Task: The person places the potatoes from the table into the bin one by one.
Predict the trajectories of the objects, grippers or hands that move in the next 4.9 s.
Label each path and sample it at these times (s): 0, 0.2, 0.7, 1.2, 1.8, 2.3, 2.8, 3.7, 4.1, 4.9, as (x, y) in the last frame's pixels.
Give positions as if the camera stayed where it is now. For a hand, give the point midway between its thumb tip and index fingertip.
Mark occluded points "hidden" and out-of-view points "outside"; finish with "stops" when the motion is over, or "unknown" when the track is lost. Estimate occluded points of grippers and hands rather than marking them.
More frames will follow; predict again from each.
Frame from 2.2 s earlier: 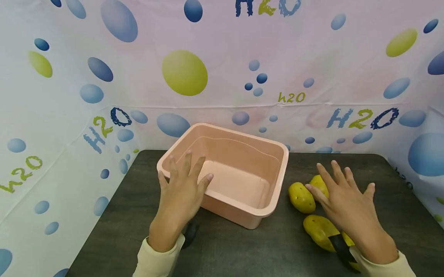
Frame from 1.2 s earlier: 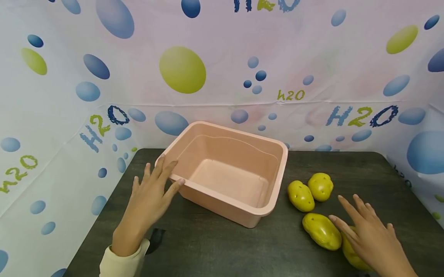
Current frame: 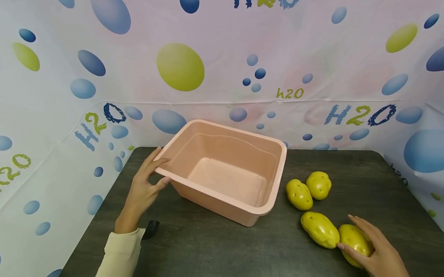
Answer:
long yellow potato: (356, 245) (356, 245) (354, 244) (354, 245) (358, 241) (354, 233) (346, 222) (324, 202) (316, 194) (286, 176)
right hand: (344, 228) (344, 230) (344, 236) (344, 237) (349, 233) (343, 225) (336, 216) (316, 198) (311, 192) (281, 172)

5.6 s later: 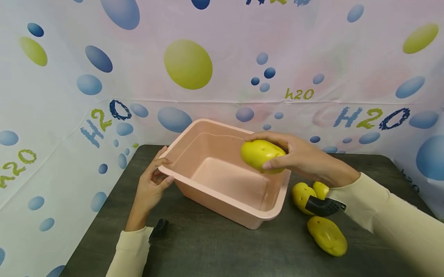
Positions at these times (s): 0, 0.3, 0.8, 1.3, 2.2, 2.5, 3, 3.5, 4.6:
long yellow potato: (264, 156) (245, 151) (222, 148) (206, 150) (201, 169) (219, 189) stops
right hand: (253, 154) (236, 148) (210, 146) (195, 149) (188, 165) (191, 160) (198, 155) (213, 158) (265, 157)

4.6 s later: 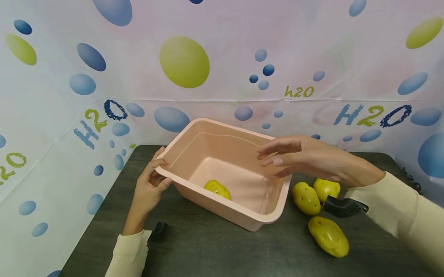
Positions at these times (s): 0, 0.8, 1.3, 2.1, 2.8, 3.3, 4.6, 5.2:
right hand: (265, 157) (315, 164) (335, 171) (346, 199) (336, 219) (326, 222) (317, 237) (314, 239)

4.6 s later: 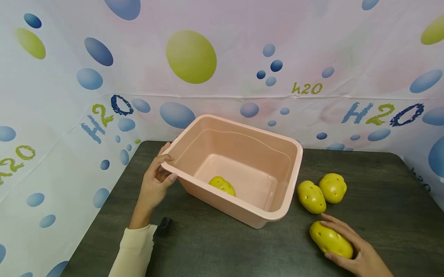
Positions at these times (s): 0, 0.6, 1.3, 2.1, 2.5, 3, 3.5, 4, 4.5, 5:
long yellow potato: (331, 240) (330, 242) (336, 238) (338, 223) (338, 210) (332, 195) (326, 185) (309, 168) (289, 152) (263, 141)
right hand: (322, 236) (319, 238) (326, 234) (327, 217) (329, 205) (323, 189) (316, 179) (302, 163) (278, 148) (253, 137)

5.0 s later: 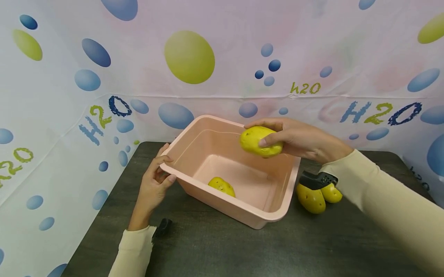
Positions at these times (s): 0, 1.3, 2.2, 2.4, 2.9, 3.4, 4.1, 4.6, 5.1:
long yellow potato: (262, 141) (217, 138) (206, 153) (207, 154) (203, 175) stops
right hand: (251, 137) (207, 133) (198, 148) (201, 147) (206, 145) (204, 147) (221, 149) (246, 152) (271, 154)

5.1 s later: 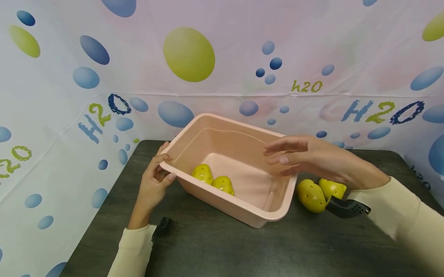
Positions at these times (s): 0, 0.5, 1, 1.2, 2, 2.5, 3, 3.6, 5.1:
round yellow potato: (332, 189) (332, 189) (332, 189) (332, 189) (332, 189) (332, 189) (332, 189) (331, 184) (333, 177)
right hand: (272, 154) (304, 155) (327, 161) (333, 165) (350, 175) (348, 173) (337, 175) (331, 173) (327, 173)

